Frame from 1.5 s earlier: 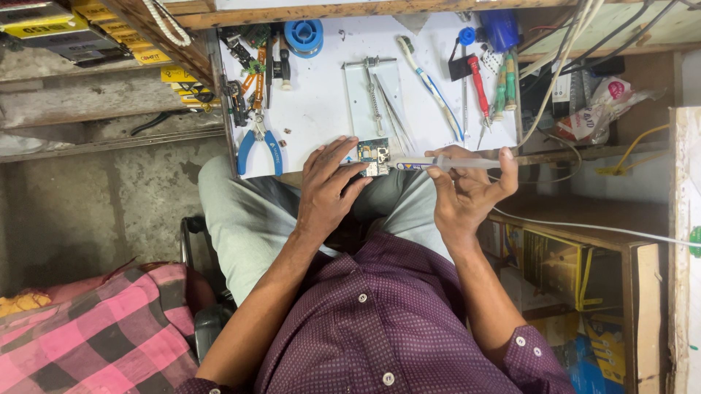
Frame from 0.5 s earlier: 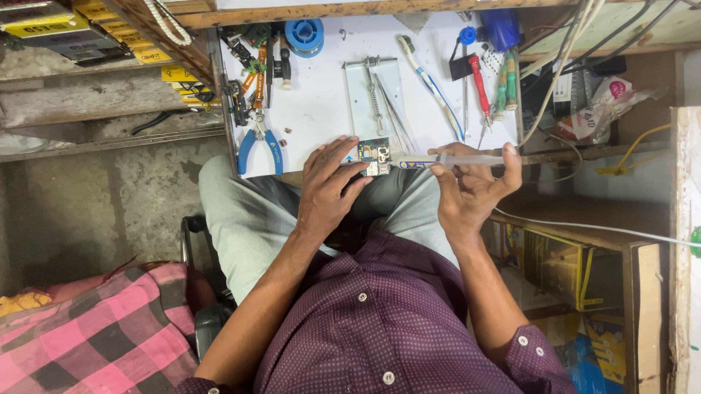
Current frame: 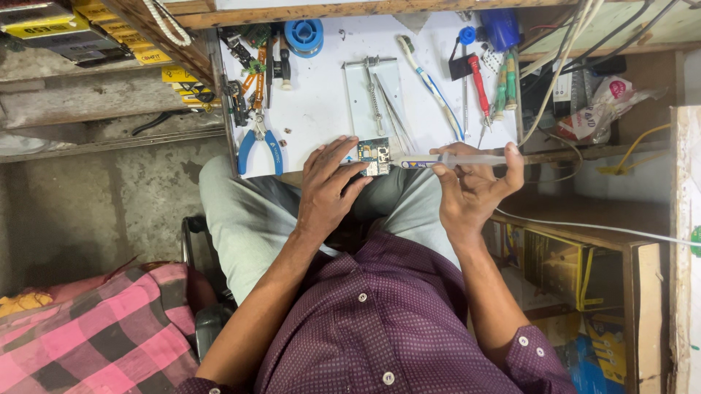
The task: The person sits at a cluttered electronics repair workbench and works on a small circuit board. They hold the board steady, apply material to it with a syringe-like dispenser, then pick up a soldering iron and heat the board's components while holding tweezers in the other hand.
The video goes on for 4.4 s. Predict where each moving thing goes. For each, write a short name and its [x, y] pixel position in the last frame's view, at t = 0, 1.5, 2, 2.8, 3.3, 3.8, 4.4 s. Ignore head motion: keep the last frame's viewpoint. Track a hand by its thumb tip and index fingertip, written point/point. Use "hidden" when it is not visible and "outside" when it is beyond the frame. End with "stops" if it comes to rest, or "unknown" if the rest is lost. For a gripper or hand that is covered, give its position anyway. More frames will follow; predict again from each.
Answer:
flux syringe dispenser: [449, 160] [468, 166] [459, 183] [452, 188] [447, 194] [445, 203] [445, 207]
left hand: [369, 182]/[366, 167] [371, 184]/[368, 169] [372, 187]/[369, 171] [372, 190]/[369, 174] [373, 192]/[369, 177] [375, 198]/[371, 182] [376, 202]/[372, 186]
right hand: [439, 163]/[504, 147] [461, 170]/[535, 159] [453, 184]/[522, 174] [443, 189]/[515, 180] [440, 194]/[506, 192] [436, 202]/[495, 204] [438, 206]/[497, 209]

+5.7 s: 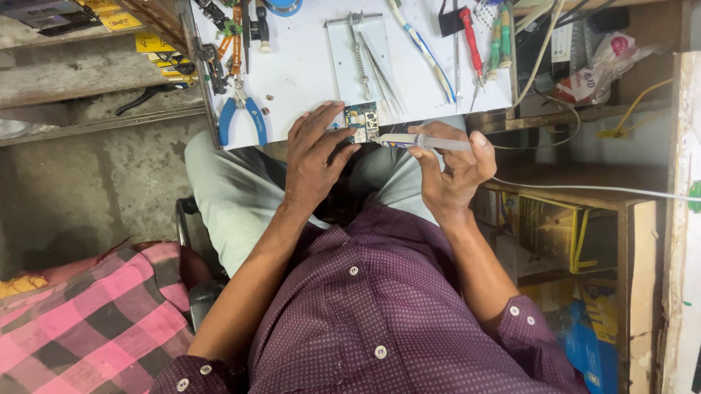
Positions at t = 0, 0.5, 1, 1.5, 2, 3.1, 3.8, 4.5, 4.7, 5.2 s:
flux syringe dispenser: [422, 141] [411, 118] [395, 82] [386, 65] [391, 49] [395, 20] [403, 12] [405, 11] [406, 12] [411, 10]
left hand: [357, 149]/[352, 131] [355, 135]/[351, 117] [340, 108]/[335, 89] [333, 97]/[328, 78] [331, 91]/[325, 70] [324, 77]/[318, 53] stops
right hand: [416, 143]/[474, 133] [407, 127]/[456, 114] [388, 90]/[437, 65] [382, 76]/[429, 46] [388, 64]/[443, 25] [391, 36]/outside [396, 30]/outside [399, 30]/outside [401, 29]/outside [405, 26]/outside

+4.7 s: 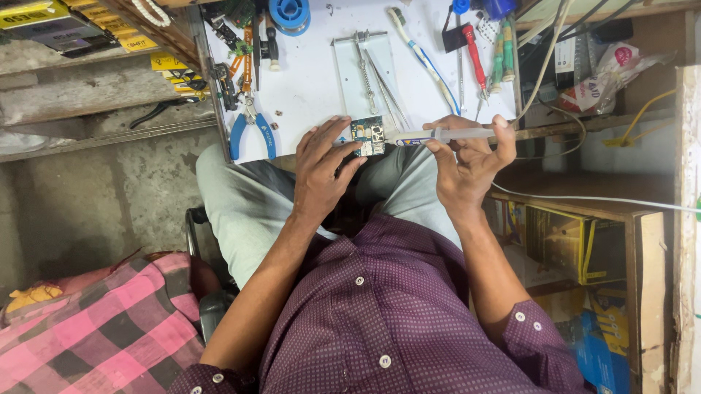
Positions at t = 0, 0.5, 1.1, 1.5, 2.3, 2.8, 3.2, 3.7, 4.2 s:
flux syringe dispenser: [438, 135] [441, 133] [438, 132] [443, 135] [444, 143] [443, 145] [443, 146] [456, 116] [473, 101]
left hand: [363, 163]/[359, 146] [363, 162]/[360, 145] [363, 161]/[359, 145] [362, 161]/[358, 144] [361, 160]/[357, 143] [361, 162]/[356, 145] [361, 163]/[357, 146] [356, 149]/[350, 128] [355, 144]/[335, 109]
right hand: [432, 139]/[490, 121] [435, 136]/[494, 119] [431, 137]/[489, 118] [437, 139]/[497, 119] [438, 147]/[499, 130] [436, 149]/[497, 131] [436, 149]/[497, 131] [449, 123]/[529, 105] [477, 102]/[553, 79]

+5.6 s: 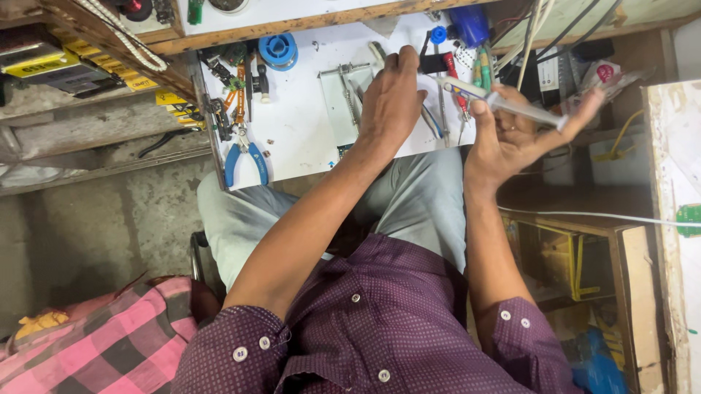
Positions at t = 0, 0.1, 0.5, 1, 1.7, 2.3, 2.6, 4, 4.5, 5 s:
flux syringe dispenser: [493, 100] [491, 87] [442, 61] [472, 22] [442, 13] stops
left hand: [421, 92]/[410, 63] [425, 92]/[412, 64] [413, 96]/[414, 95] [432, 77]/[446, 64] [470, 94]/[450, 41] [469, 135]/[454, 76] [348, 205]/[341, 195] [298, 208]/[292, 199] [305, 199]/[297, 190] [302, 208]/[293, 199]
right hand: [478, 104]/[574, 102] [473, 94]/[557, 81] [441, 78]/[439, 60] [475, 66]/[449, 28] [507, 110]/[501, 92] [481, 158]/[486, 148] [613, 21]/outside unknown

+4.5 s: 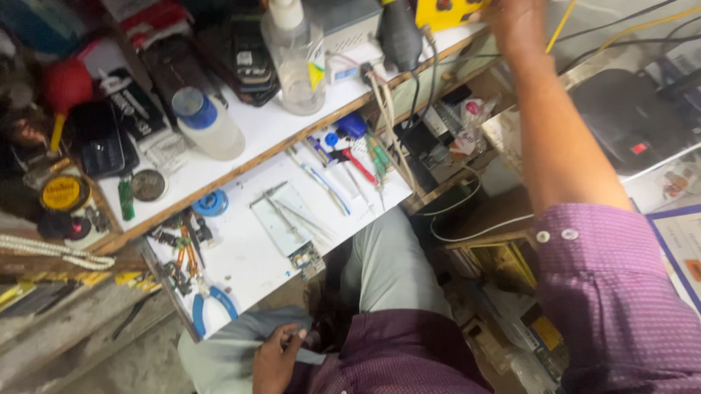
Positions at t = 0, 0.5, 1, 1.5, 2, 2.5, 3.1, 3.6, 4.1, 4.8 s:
yellow and black hot air gun: [396, 20] [396, 20] [405, 30] [412, 39] [472, 87] [518, 212] [460, 266] [441, 237] [458, 238] [476, 243]
left hand: [304, 330]/[294, 325] [304, 341]/[294, 334] [306, 350]/[297, 343] [308, 342]/[298, 335] [309, 340]/[301, 333] [361, 351]/[358, 354] [468, 319]/[447, 275] [455, 266]/[437, 243] [461, 260]/[458, 262] [267, 298]/[274, 265]

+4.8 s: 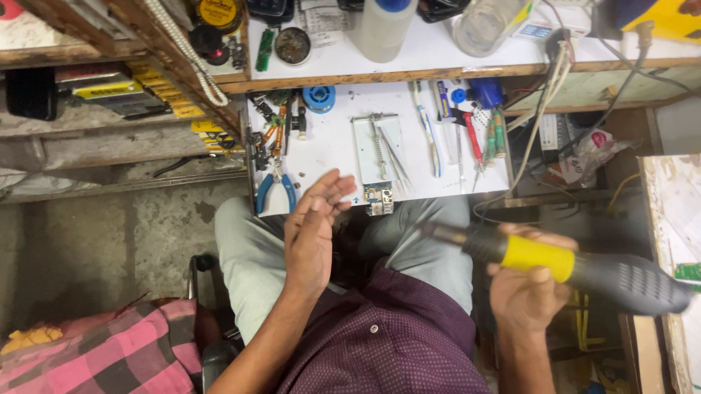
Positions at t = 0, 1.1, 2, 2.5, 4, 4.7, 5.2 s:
yellow and black hot air gun: [542, 258] [510, 252] [525, 264] [529, 266] [407, 245] [411, 246] [414, 249]
left hand: [323, 200]/[338, 175] [316, 204]/[354, 162] [333, 188]/[359, 137] [321, 175]/[347, 143] [392, 228]/[398, 220] [397, 230]/[403, 221] [399, 233]/[405, 225]
right hand: [543, 268]/[540, 241] [506, 258]/[503, 233] [524, 274]/[519, 245] [529, 279]/[529, 245] [677, 16]/[681, 33] [682, 15]/[696, 16] [684, 18]/outside

